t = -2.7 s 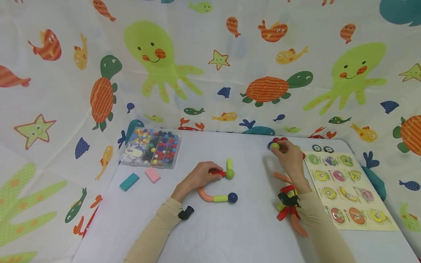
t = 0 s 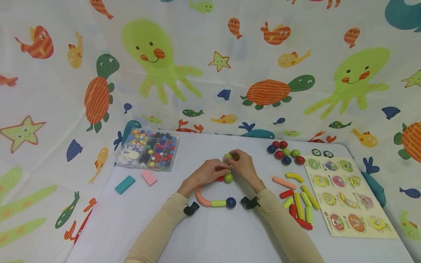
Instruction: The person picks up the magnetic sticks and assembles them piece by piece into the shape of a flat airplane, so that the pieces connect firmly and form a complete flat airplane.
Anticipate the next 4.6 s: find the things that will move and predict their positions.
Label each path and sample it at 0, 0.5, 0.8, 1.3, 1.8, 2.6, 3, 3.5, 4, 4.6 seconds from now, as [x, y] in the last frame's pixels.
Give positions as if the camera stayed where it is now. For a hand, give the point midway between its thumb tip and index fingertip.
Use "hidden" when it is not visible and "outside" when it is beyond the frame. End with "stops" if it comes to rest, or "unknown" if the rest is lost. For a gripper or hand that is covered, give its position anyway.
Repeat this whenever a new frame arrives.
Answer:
curved yellow magnetic stick: [295, 176] [295, 176] [295, 176] [295, 176] [293, 176] [292, 167] [273, 155] [248, 156] [240, 156] [240, 157]
left hand: [226, 172] [226, 173] [225, 172] [221, 166] [220, 165] [218, 163] [220, 160] [222, 157] stops
right hand: [224, 156] [230, 153] [253, 150] [293, 167] [292, 177] [290, 168] [271, 156] [246, 157] [237, 157] [236, 157]

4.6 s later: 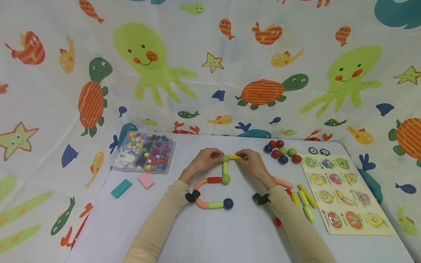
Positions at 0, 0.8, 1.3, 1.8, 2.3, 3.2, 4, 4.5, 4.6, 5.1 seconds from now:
dark blue magnetic ball: [283, 160] [283, 158] [284, 156] [285, 156] [269, 151] [248, 165] [246, 165] stops
left hand: [220, 158] [218, 155] [221, 154] [225, 154] [230, 156] [230, 155] [230, 156] [224, 153] [220, 153] [205, 165]
right hand: [233, 157] [273, 144] [279, 156] [279, 155] [264, 151] [244, 165] [241, 164] [249, 162] [254, 161] [283, 165]

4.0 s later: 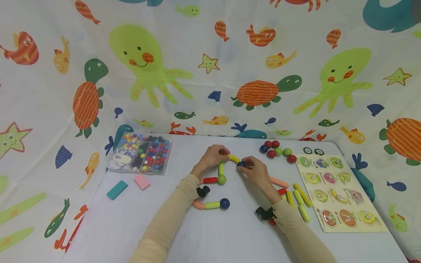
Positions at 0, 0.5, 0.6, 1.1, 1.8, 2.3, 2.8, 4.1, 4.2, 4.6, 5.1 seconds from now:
straight peach magnetic stick: [278, 182] [278, 182] [278, 182] [278, 182] [275, 182] [273, 168] [252, 175] [243, 177] stops
left hand: [226, 156] [220, 153] [216, 154] [201, 166] [208, 178] stops
right hand: [237, 165] [245, 162] [250, 161] [279, 165] [270, 181] [268, 167] [248, 173] [240, 173] [240, 173] [256, 159] [269, 150]

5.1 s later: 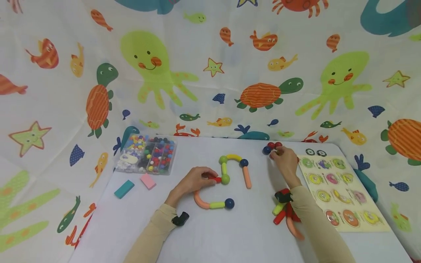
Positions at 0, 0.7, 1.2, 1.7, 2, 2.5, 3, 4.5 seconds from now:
red magnetic ball: [274, 153] [272, 157] [271, 164] [260, 183] [256, 189] [253, 190] stops
left hand: [213, 181] [215, 172] [242, 172] [247, 175] [248, 176] [248, 175] [245, 173] [220, 170]
right hand: [272, 151] [268, 156] [267, 163] [256, 182] [252, 188] [248, 190] [246, 191] [278, 190]

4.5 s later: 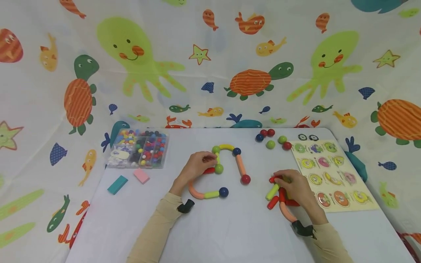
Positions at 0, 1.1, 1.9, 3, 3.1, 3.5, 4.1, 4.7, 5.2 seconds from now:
dark blue magnetic ball: [237, 152] [237, 152] [237, 152] [237, 152] [237, 152] [237, 152] [236, 148] [234, 143] [234, 144]
straight peach magnetic stick: [241, 165] [241, 165] [241, 165] [241, 165] [241, 165] [241, 165] [239, 161] [237, 155] [237, 156]
red magnetic ball: [245, 179] [245, 179] [245, 179] [245, 179] [245, 179] [245, 179] [243, 175] [241, 168] [240, 168]
short red magnetic stick: [276, 179] [275, 167] [231, 167] stops
left hand: [213, 161] [216, 169] [216, 169] [216, 167] [217, 166] [225, 167] [227, 169] [227, 170] [219, 187]
right hand: [271, 178] [270, 170] [225, 169] [230, 165] [236, 164] [245, 179] [240, 177] [238, 170] [237, 170]

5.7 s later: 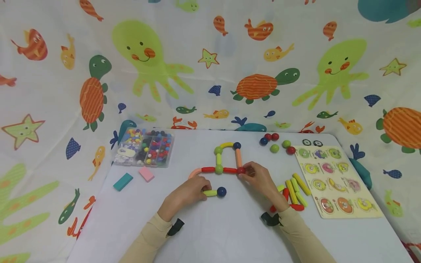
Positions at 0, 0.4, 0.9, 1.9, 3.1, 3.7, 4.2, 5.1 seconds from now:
magnetic stick and ball assembly: [212, 169] [206, 158] [204, 152] stops
green magnetic ball: [218, 151] [213, 141] [210, 135] stops
curved yellow magnetic stick: [227, 145] [221, 136] [219, 130] stops
dark blue magnetic ball: [237, 146] [231, 137] [228, 132] stops
straight peach magnetic stick: [239, 159] [232, 149] [229, 143] stops
red magnetic ball: [241, 171] [233, 160] [230, 153] stops
short red magnetic stick: [230, 170] [223, 160] [220, 153] stops
short lime green magnetic stick: [295, 186] [295, 186] [295, 186] [295, 186] [293, 174] [226, 174] [214, 181] [211, 183]
left hand: [205, 197] [197, 182] [196, 174] [199, 171] [204, 172] stops
right hand: [237, 172] [230, 163] [227, 156] [299, 167] [289, 175] [223, 176] [212, 181] [220, 171]

